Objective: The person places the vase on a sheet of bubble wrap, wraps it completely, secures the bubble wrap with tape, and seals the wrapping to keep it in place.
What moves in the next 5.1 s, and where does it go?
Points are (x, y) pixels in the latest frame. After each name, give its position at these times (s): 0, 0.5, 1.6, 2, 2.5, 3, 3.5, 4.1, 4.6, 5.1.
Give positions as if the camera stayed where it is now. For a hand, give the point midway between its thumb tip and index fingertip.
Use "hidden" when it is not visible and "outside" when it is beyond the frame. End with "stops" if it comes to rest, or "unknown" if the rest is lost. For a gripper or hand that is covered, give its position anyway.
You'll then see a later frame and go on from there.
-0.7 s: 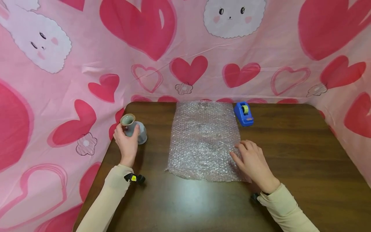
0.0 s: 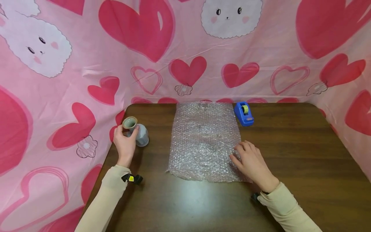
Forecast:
gray-blue ceramic vase: (137, 133) (152, 136) (199, 148) (202, 151) (207, 154) (206, 157) (206, 157) (205, 160) stops
left hand: (132, 126) (146, 128) (192, 140) (194, 143) (192, 146) (196, 157) (193, 158) (192, 161) (192, 163) (203, 165)
right hand: (234, 155) (228, 151) (202, 153) (206, 155) (212, 158) (212, 160) (217, 157) (218, 163) (217, 164) (215, 165)

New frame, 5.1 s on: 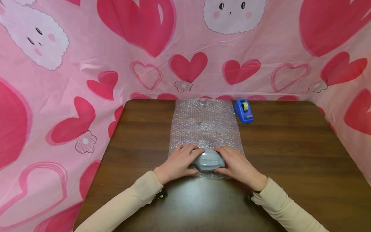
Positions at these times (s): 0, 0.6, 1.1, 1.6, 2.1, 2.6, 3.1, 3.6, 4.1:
left hand: (202, 162) (206, 165) (207, 163) (210, 163) (209, 160) (208, 157) (208, 156) (209, 156) (210, 161)
right hand: (215, 163) (214, 163) (213, 162) (213, 160) (214, 160) (211, 160) (210, 155) stops

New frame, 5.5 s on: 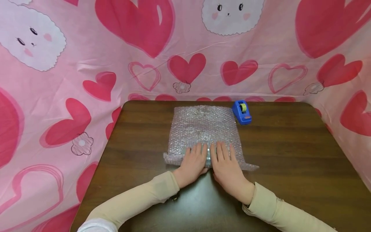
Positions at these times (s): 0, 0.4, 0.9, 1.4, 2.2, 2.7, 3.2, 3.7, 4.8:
right hand: (213, 159) (211, 152) (212, 160) (213, 159) (214, 160) (212, 157) (213, 163) (214, 159) (213, 157)

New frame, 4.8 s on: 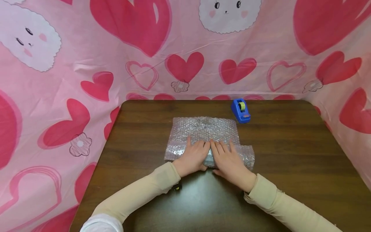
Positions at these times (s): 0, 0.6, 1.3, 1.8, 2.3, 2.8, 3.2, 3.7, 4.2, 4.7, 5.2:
gray-blue ceramic vase: (209, 157) (208, 156) (209, 157) (208, 156) (208, 156) (205, 154) (206, 153) (204, 150) (207, 151) stops

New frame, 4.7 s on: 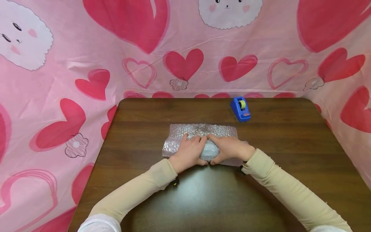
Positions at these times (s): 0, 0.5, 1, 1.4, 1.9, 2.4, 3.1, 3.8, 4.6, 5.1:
right hand: (208, 152) (212, 152) (211, 155) (211, 154) (211, 151) (211, 150) (212, 154) (214, 151) (215, 149) (212, 154)

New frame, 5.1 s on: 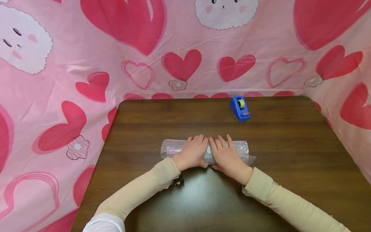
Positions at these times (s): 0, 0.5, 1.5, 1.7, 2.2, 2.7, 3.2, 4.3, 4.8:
gray-blue ceramic vase: (208, 153) (207, 150) (209, 146) (209, 146) (207, 152) (207, 152) (208, 149) (210, 140) (200, 139)
clear bubble wrap sheet: (206, 151) (205, 149) (208, 145) (208, 145) (207, 152) (207, 151) (208, 148) (208, 142) (198, 142)
left hand: (208, 154) (209, 151) (208, 146) (208, 146) (208, 150) (209, 151) (207, 149) (207, 141) (200, 135)
right hand: (211, 154) (212, 153) (212, 145) (213, 149) (210, 152) (211, 153) (210, 147) (232, 125) (237, 128)

